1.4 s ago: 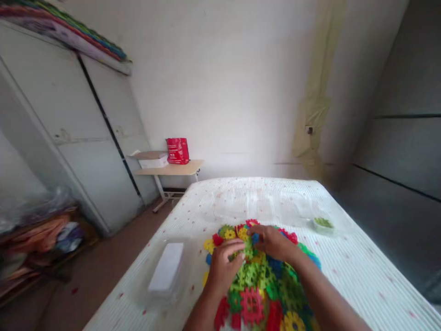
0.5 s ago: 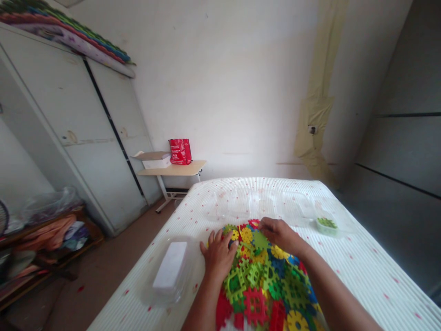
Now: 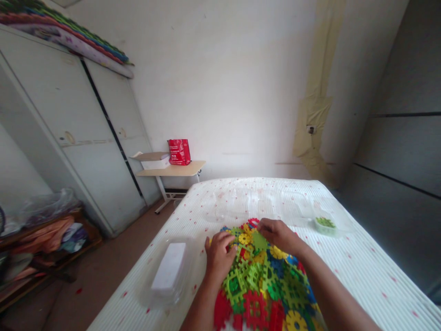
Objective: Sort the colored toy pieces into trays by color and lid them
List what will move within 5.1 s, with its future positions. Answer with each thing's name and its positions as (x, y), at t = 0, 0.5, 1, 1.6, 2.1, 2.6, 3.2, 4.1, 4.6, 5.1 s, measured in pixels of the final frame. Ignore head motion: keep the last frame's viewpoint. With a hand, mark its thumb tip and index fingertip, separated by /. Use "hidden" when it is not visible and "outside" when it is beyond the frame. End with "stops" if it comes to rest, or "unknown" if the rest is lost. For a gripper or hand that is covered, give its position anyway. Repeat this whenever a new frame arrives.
light green toy pieces: (259, 240) (260, 242) (259, 235) (246, 240) (243, 243) (246, 245) (255, 243) (322, 211) (323, 215) (324, 219)
light green lattice piece: (236, 251) (238, 249) (237, 238) (241, 242) (241, 244) (244, 246) (249, 245) (320, 215) hidden hidden
left hand: (233, 247)/(236, 238) (243, 249)/(245, 240) (230, 242)/(230, 237) (237, 243)/(234, 236) (238, 246)/(236, 235) (241, 249)/(239, 233) (243, 249)/(237, 231) (236, 245)/(230, 234) stops
right hand: (263, 231)/(260, 236) (264, 233)/(260, 236) (266, 232)/(260, 232) (250, 234)/(249, 234) (246, 239)/(247, 236) (250, 242)/(245, 240) (257, 241)/(251, 237) (315, 205)/(317, 203) unknown

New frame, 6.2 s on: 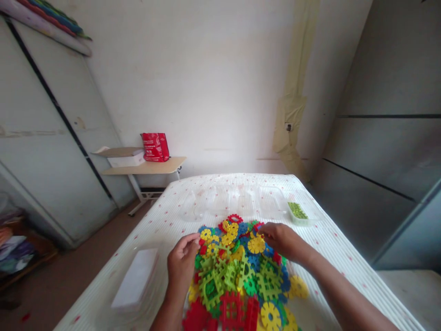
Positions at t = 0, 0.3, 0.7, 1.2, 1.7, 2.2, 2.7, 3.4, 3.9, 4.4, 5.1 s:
red toothed toy piece: (259, 227) (259, 227) (259, 227) (259, 227) (259, 230) (235, 246) (207, 239) (208, 237) (206, 240) (209, 237) (197, 232)
red toothed ring piece: (234, 219) (234, 219) (234, 219) (234, 219) (234, 219) (234, 219) (234, 219) (236, 221) (216, 228) (211, 234) (197, 230)
left hand: (198, 240)/(198, 236) (193, 240)/(194, 235) (193, 240)/(192, 236) (195, 240)/(195, 236) (199, 240)/(199, 237) (223, 251)/(222, 237) (212, 241)/(210, 237) (208, 238)/(208, 237) (205, 237)/(207, 235) (204, 238)/(207, 235) (194, 236)/(193, 233)
right hand: (268, 236)/(259, 238) (273, 231)/(266, 235) (277, 228)/(271, 233) (271, 236)/(257, 225) (269, 236)/(264, 237) (243, 245)/(242, 244) (249, 219)/(242, 219) (241, 230)/(239, 229) (222, 237)/(223, 240) (218, 241)/(219, 246) (221, 240)/(223, 246)

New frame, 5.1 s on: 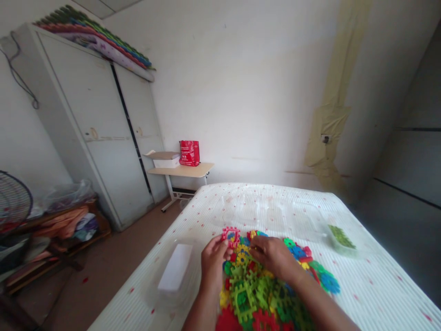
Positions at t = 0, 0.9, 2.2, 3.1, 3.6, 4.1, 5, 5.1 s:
red toothed toy piece: (231, 237) (228, 217) (226, 220) stops
red toothed ring piece: (231, 235) (229, 216) (226, 219) stops
left hand: (229, 241)/(226, 238) (226, 215)/(228, 214) (223, 258)/(227, 255) stops
right hand: (254, 251)/(255, 257) (257, 258)/(257, 262) (293, 240)/(290, 247) (338, 278)/(326, 274) (336, 276)/(325, 273) (325, 277)/(321, 276) (310, 306)/(304, 273) (312, 306)/(306, 270)

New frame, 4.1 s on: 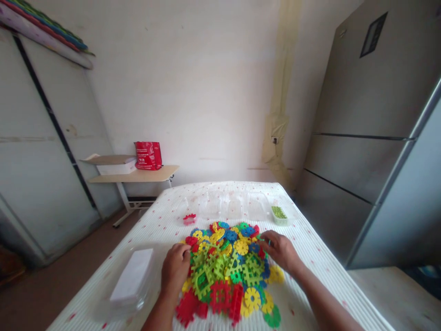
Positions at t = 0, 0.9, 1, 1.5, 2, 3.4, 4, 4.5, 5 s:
light green square piece: (252, 269) (252, 269) (252, 269) (252, 269) (252, 269) (253, 263) (281, 209) (278, 212) hidden
right hand: (263, 242)/(262, 243) (253, 267)/(251, 244) (255, 266)/(252, 241) (259, 281)/(247, 248) (260, 284)/(249, 254) (266, 272)/(254, 249) (288, 213)/(279, 205) (284, 215)/(278, 213) (258, 221)/(249, 221)

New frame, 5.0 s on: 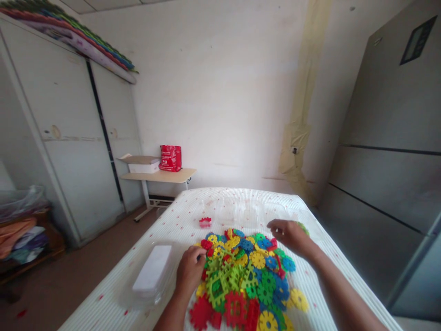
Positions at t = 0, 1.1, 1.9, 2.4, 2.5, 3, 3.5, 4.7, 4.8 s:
light green square piece: (248, 279) (248, 276) (253, 266) (257, 256) (259, 255) (272, 245) (270, 248) (259, 259) (257, 261)
right hand: (278, 234)/(268, 232) (251, 280)/(245, 268) (255, 274)/(251, 266) (266, 260)/(262, 254) (269, 259)/(264, 252) (270, 249)/(264, 242) (265, 256)/(263, 247) unknown

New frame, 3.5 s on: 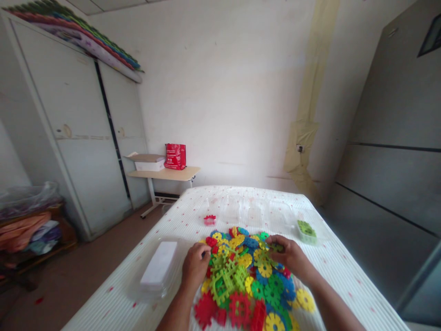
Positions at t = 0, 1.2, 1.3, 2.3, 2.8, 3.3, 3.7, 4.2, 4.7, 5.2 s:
light green square piece: (275, 246) (264, 258) (262, 259) (263, 261) (263, 259) (270, 244) (308, 214) (305, 222) (306, 227) (306, 227)

